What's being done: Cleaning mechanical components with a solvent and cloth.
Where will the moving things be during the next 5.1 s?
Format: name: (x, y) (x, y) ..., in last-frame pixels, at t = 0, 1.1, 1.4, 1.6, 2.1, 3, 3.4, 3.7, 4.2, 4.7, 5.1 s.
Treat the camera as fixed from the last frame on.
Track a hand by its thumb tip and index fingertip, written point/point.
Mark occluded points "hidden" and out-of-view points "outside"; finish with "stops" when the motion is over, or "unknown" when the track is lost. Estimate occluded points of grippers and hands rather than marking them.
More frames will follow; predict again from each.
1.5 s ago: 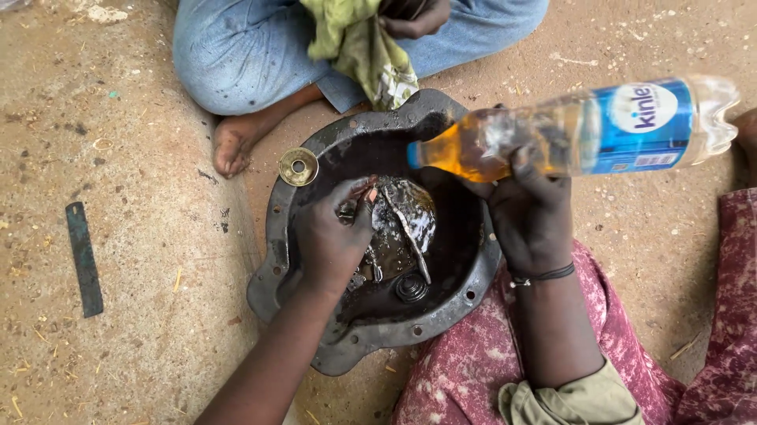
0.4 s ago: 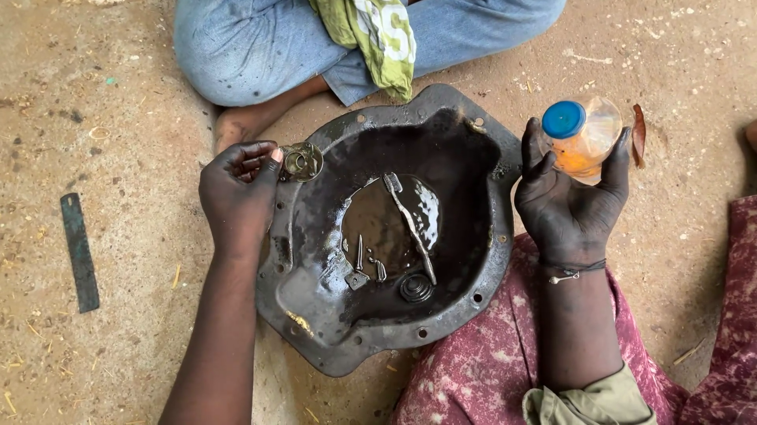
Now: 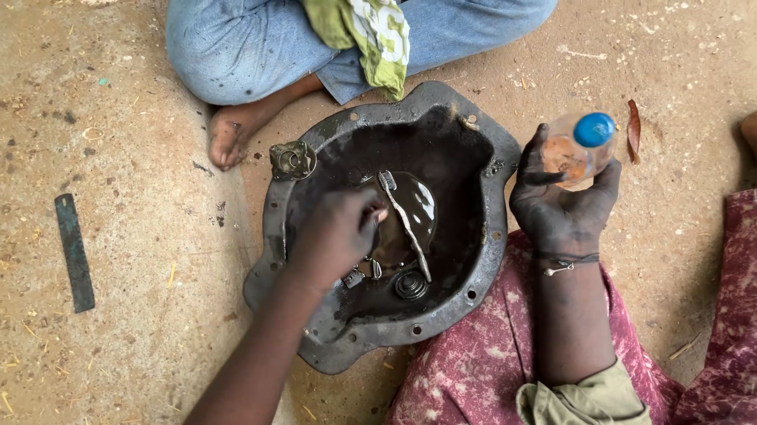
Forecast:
plastic bottle with blue cap: (577, 150) (623, 155) stops
bunch of small metal pins and springs: (364, 272) (364, 229) (356, 217) (356, 215) (352, 196) (363, 208) (369, 204) (375, 201) (367, 207) (362, 207) (362, 196)
left hand: (376, 222)/(382, 201) (362, 234)/(369, 211) (359, 226)/(360, 195) (362, 222)/(359, 189) (364, 202)/(369, 180) (377, 213)/(382, 187) (372, 212)/(373, 181) (371, 213)/(373, 180) (379, 204)/(383, 170) (375, 201)/(386, 180) (361, 174)/(374, 166)
right hand: (617, 152)/(556, 123) (391, 243)/(382, 232) (358, 305)/(342, 294) (366, 294)/(361, 280) (391, 246)/(394, 233) (380, 244)/(384, 199) (378, 259)/(384, 197) (388, 251)/(385, 199) (390, 252)/(384, 237) (398, 246)/(392, 237) (401, 231)/(403, 199)

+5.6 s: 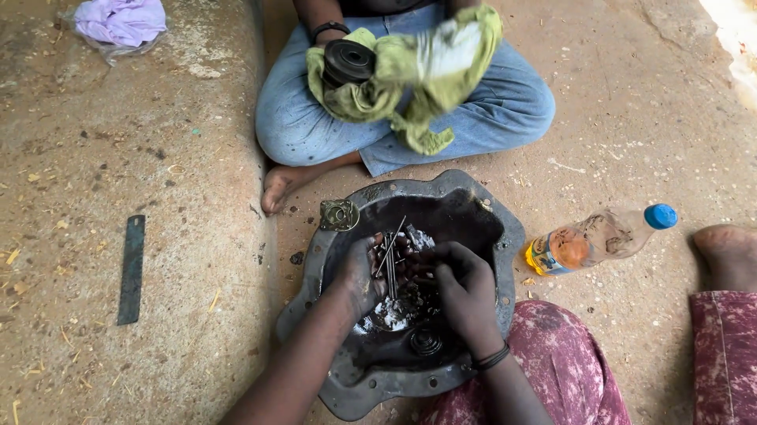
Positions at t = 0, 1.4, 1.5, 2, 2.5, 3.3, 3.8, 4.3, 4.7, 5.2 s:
bunch of small metal pins and springs: (389, 260) (387, 244) (387, 243) (386, 244) (381, 253) (398, 284) (394, 280) (394, 266) (392, 254) (394, 253)
left hand: (372, 237)/(394, 239) (380, 218)/(393, 239) (380, 217)/(394, 239) (382, 219)/(395, 242) (378, 220)/(391, 239) (397, 251)/(415, 263) (391, 245)/(408, 250) (380, 235)/(391, 236) (380, 229)/(390, 233) (378, 227)/(392, 230)
right hand: (440, 268)/(430, 253) (404, 342)/(386, 315) (384, 347)/(391, 333) (369, 365)/(349, 338) (388, 391)/(365, 368) (415, 292)/(412, 275) (454, 267)/(441, 258) (394, 328)/(396, 280) (406, 337)/(399, 296) (401, 316)/(403, 277)

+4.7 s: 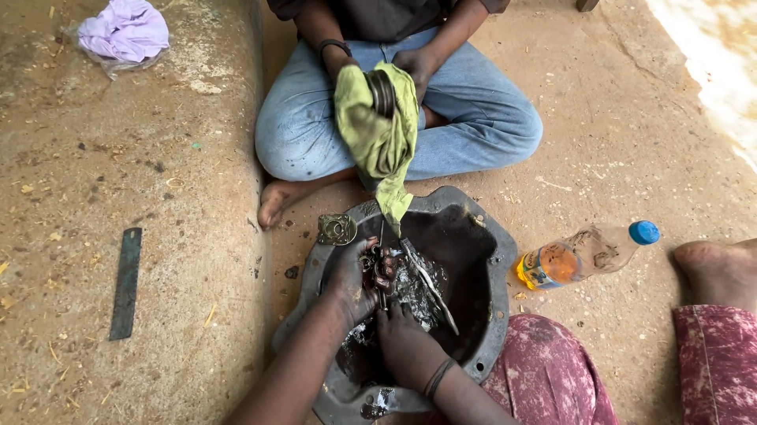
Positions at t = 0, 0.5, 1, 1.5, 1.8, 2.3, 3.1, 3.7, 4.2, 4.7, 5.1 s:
left hand: (368, 242)/(377, 246) (366, 240)/(380, 243) (366, 240)/(380, 239) (365, 240)/(380, 241) (365, 241)/(380, 241) (361, 244)/(374, 248) (375, 248)/(390, 259) (377, 244)/(390, 253) (390, 250)/(398, 258) stops
right hand: (392, 351)/(386, 310) (388, 329)/(390, 290) (400, 342)/(391, 324) (408, 342)/(409, 345) (397, 356)/(396, 354) (389, 406)/(358, 384) (389, 281)/(379, 265) (410, 306)/(400, 283) (379, 348)/(373, 306) (381, 361)/(377, 316) (362, 368)/(361, 357)

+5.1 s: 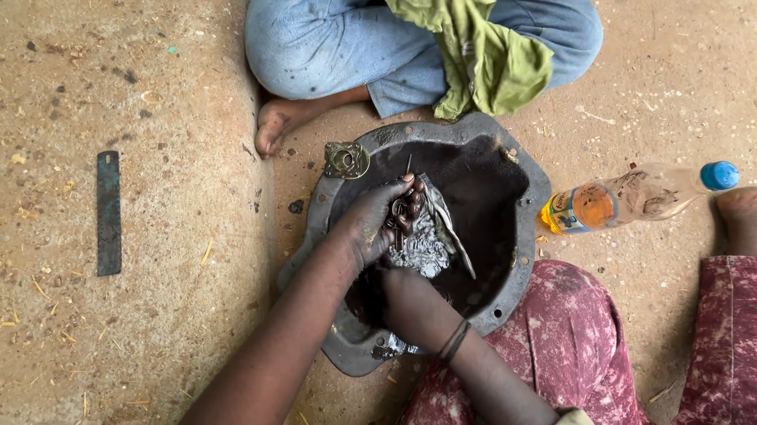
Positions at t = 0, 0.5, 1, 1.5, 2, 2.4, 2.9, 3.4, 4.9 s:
left hand: (408, 179)/(419, 189) (405, 179)/(417, 187) (405, 178)/(417, 187) (399, 179)/(412, 188) (407, 176)/(417, 193) (390, 167)/(411, 187) (397, 169)/(411, 186) (385, 167)/(402, 184) (389, 163)/(404, 179)
right hand: (374, 307)/(372, 295) (350, 336)/(342, 324) (384, 359)/(349, 341) (365, 338)/(353, 328) (419, 243)/(415, 230) (402, 192)/(400, 180) (459, 172)/(446, 162) (401, 284)/(409, 219) (388, 320)/(394, 316)

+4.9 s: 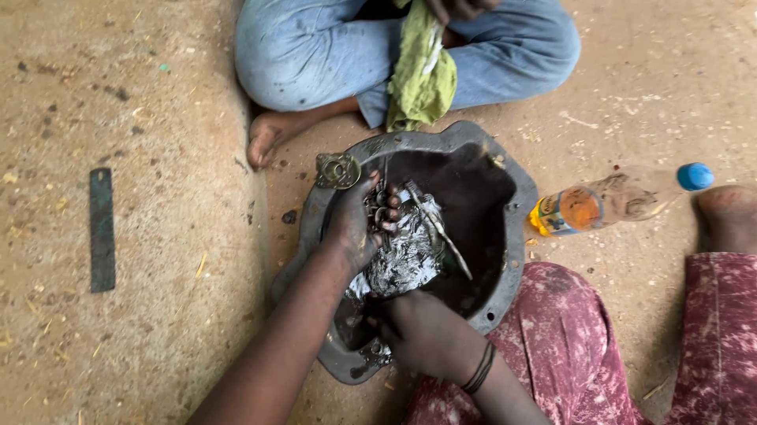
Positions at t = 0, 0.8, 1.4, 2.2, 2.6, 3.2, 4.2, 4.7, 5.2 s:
left hand: (374, 173)/(388, 188) (369, 181)/(385, 191) (367, 181)/(384, 195) (376, 185)/(397, 200) (371, 178)/(387, 194) (371, 176)/(388, 192) (377, 173)/(392, 190) (377, 169)/(395, 184) (387, 174)/(405, 189)
right hand: (376, 327)/(383, 324) (417, 307)/(426, 313) (401, 341)/(385, 332) (409, 220)/(414, 213) (419, 269)/(410, 239) (367, 301)/(379, 268) (374, 318)/(367, 297) unknown

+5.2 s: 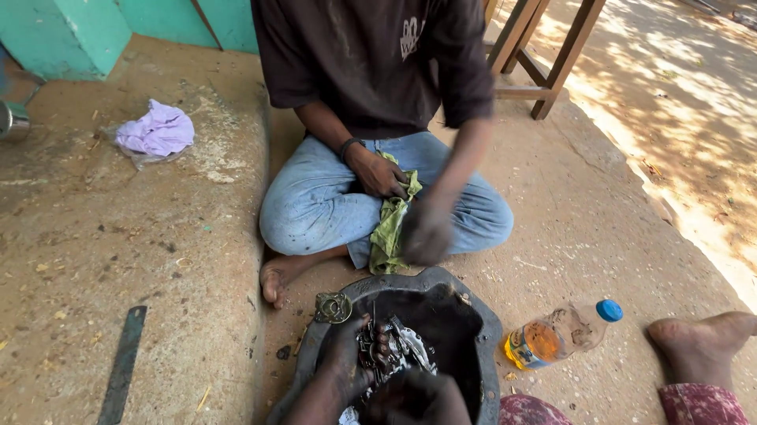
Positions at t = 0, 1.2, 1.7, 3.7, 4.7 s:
bunch of small metal pins and springs: (373, 346) (377, 335) (371, 339) (364, 338) (357, 351)
right hand: (387, 401)/(386, 382) (372, 369)/(373, 346) (388, 358)/(383, 338) outside/(402, 414) (385, 377)/(369, 378)

